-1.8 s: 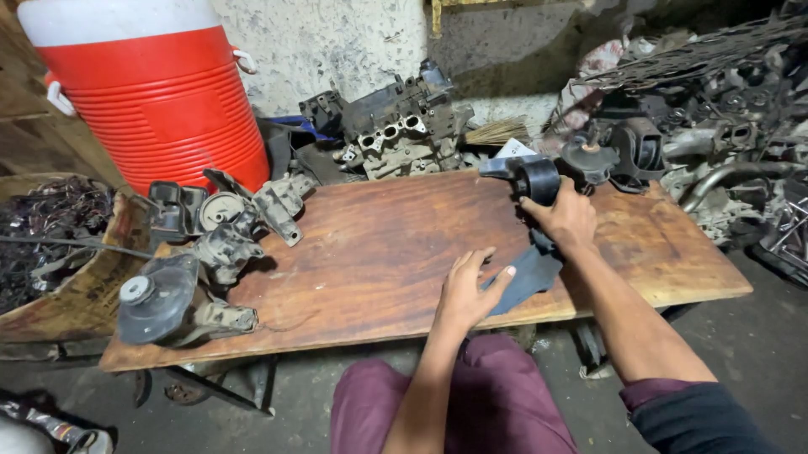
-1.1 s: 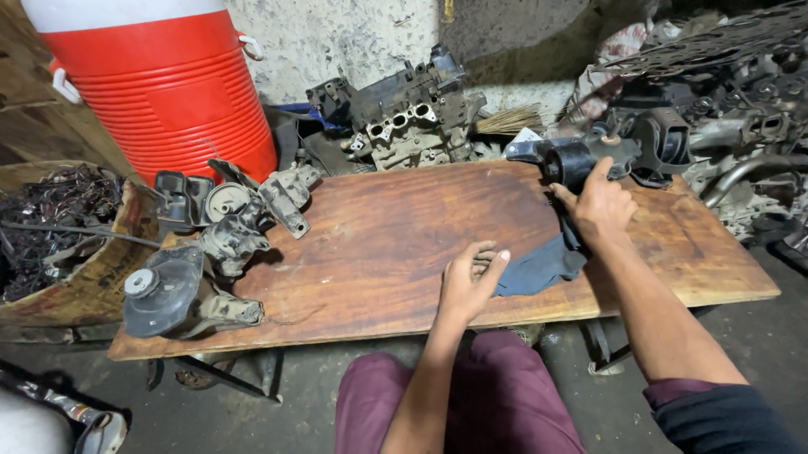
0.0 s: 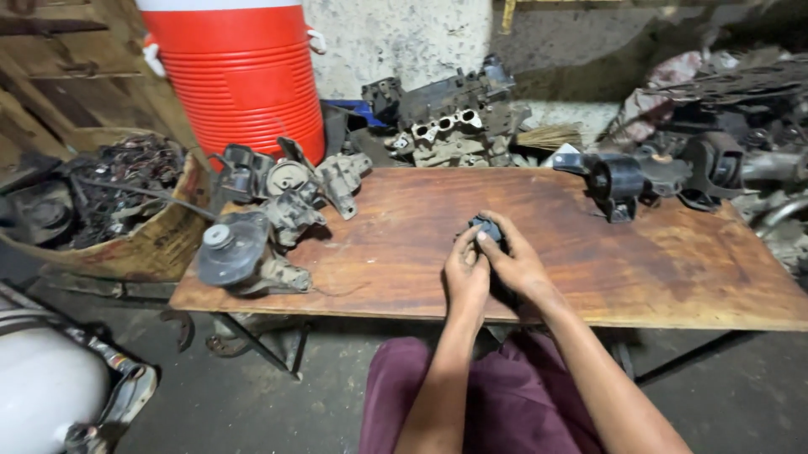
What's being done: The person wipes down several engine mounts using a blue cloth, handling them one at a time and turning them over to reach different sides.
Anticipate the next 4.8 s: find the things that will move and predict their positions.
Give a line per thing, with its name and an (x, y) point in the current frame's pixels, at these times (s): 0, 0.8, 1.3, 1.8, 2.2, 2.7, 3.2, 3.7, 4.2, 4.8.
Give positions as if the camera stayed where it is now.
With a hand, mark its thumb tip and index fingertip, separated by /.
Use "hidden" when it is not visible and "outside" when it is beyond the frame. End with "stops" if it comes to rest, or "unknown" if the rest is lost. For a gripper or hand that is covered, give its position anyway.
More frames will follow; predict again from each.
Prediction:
dusty grey engine mount with flat bracket: (341, 180) (357, 177) (369, 174) (415, 181) (470, 195) (459, 197) (467, 201) (459, 196) (464, 180) (467, 199)
blue cloth: (486, 233) (483, 252) (482, 249) (475, 231) (523, 223) (519, 223) (531, 222) (522, 235) (525, 233) (534, 240)
left hand: (485, 250)/(479, 224) (347, 182)/(329, 163) (357, 175)/(353, 173) (415, 190)/(409, 188) (445, 221)/(438, 212) (436, 231)/(424, 219) (470, 178)/(445, 162) (459, 179)/(456, 161) (468, 216)/(465, 209) (487, 253)/(446, 175)
right hand: (481, 237)/(482, 213) (450, 260)/(447, 243) (444, 260)/(444, 246) (475, 233)/(475, 220) (542, 205)/(547, 195) (540, 201)/(542, 198) (544, 191)/(560, 202) (528, 231)/(544, 230) (545, 210)/(563, 232) (589, 217)/(580, 237)

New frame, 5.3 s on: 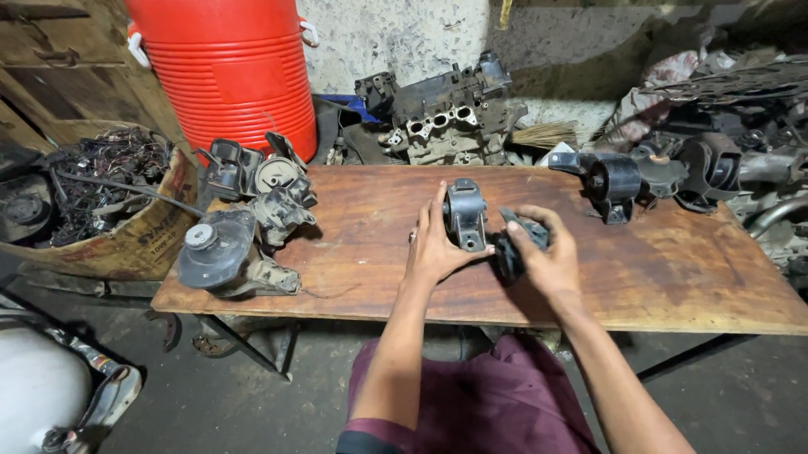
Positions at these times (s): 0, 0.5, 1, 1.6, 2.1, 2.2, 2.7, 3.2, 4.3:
blue cloth: (518, 243) (484, 240) (480, 236) (484, 247) (485, 238) (481, 238) (480, 236) (507, 247) (506, 255)
left hand: (492, 255)/(442, 183) (463, 241)/(444, 181) stops
right hand: (505, 231)/(518, 211) (469, 249)/(471, 236) (471, 238)/(476, 230) (477, 250)/(474, 241) (476, 245)/(480, 232) (479, 247)/(483, 231) (479, 245)/(476, 227) (481, 266)/(472, 250) (478, 280)/(466, 250)

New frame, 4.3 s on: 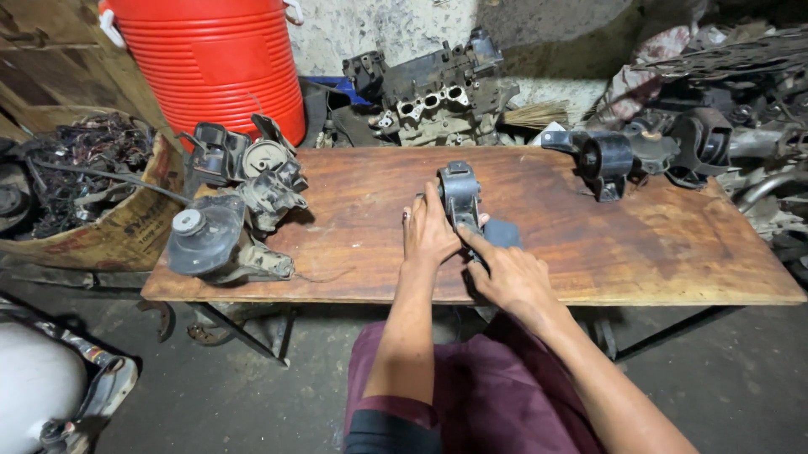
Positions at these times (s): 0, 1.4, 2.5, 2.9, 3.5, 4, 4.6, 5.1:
blue cloth: (499, 237) (505, 242) (504, 242) (503, 247) (505, 249) (505, 249) (509, 250) (511, 248)
right hand: (471, 263)/(458, 233) (470, 268)/(474, 227) (464, 258)/(470, 221) (469, 277)/(474, 233) (470, 275)/(475, 232) (465, 272)/(470, 231) (462, 269)/(462, 227) (469, 267)/(461, 227)

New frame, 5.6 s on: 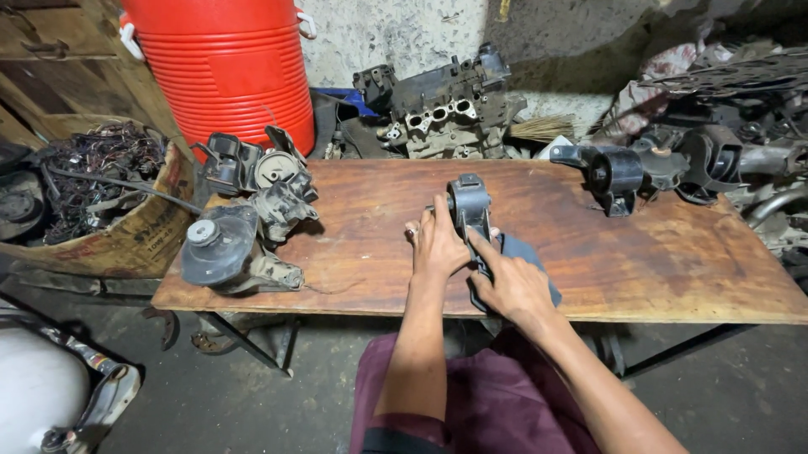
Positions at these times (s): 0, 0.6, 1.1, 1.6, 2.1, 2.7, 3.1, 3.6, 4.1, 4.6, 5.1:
dusty grey engine mount with flat bracket: (470, 203) (472, 201) (474, 198) (472, 202) (464, 196) (465, 193) (473, 190) (484, 206) (494, 208) (492, 216) (489, 217)
blue cloth: (520, 256) (505, 245) (501, 235) (511, 244) (468, 237) (455, 225) (474, 218) (497, 252) (509, 263) stops
left hand: (467, 235)/(446, 197) (473, 233)/(450, 200) (467, 238)/(451, 199) (470, 240)/(443, 181) (461, 239)/(432, 183) (449, 226)/(440, 177) (457, 232)/(451, 182) (479, 227)/(480, 194) (505, 228)/(489, 193) (507, 244)/(500, 201) (503, 251)/(498, 208)
right hand: (474, 275)/(469, 236) (489, 267)/(476, 233) (506, 242)/(491, 229) (491, 266)/(478, 234) (470, 248)/(464, 223) (457, 236)/(457, 213) (468, 207)/(473, 191) (487, 204)/(495, 205) (505, 197)/(501, 215) (515, 225)/(495, 218) (497, 231)/(487, 217)

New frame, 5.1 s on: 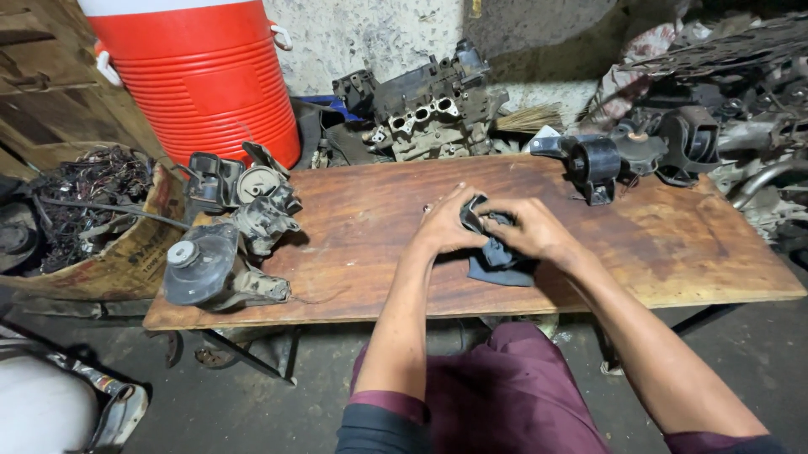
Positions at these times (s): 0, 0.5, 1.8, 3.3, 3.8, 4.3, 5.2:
blue cloth: (497, 259) (494, 266) (494, 285) (489, 283) (482, 284) (488, 285) (489, 278)
left hand: (489, 247)/(482, 203) (487, 244)/(484, 204) (477, 256)/(486, 211) (484, 251)/(491, 207) (485, 247)/(490, 205) (484, 249)/(489, 207) (490, 221)/(483, 204)
right hand: (481, 228)/(470, 214) (485, 234)/(472, 215) (493, 246)/(476, 233) (496, 253)/(480, 218) (492, 245)/(477, 213) (500, 258)/(483, 224) (508, 260)/(499, 232)

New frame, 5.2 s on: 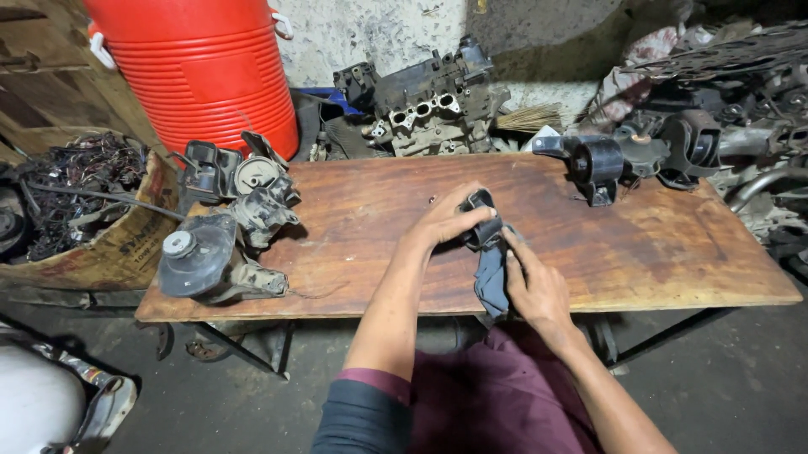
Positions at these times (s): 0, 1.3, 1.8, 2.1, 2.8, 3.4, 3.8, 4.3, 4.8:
dusty grey engine mount with flat bracket: (480, 219) (463, 220) (465, 219) (459, 222) (456, 220) (454, 219) (456, 219) (456, 218) (462, 218)
blue cloth: (491, 276) (506, 280) (514, 278) (511, 276) (505, 279) (502, 277) (498, 277) (487, 269) (476, 268)
left hand: (494, 219)/(487, 201) (472, 182)/(470, 186) (479, 187)/(477, 195) (476, 184)/(475, 194) (458, 178)/(462, 186) (459, 183)/(464, 193) (465, 180)/(468, 186) (463, 183)/(467, 188) (467, 180)/(476, 192)
right hand: (511, 259)/(503, 230) (490, 241)/(472, 228) (489, 226)/(488, 227) (467, 216)/(463, 207) (481, 232)/(479, 233) (458, 228)/(452, 222) (480, 228)/(472, 216) (480, 218)/(481, 213) (490, 242)/(490, 236)

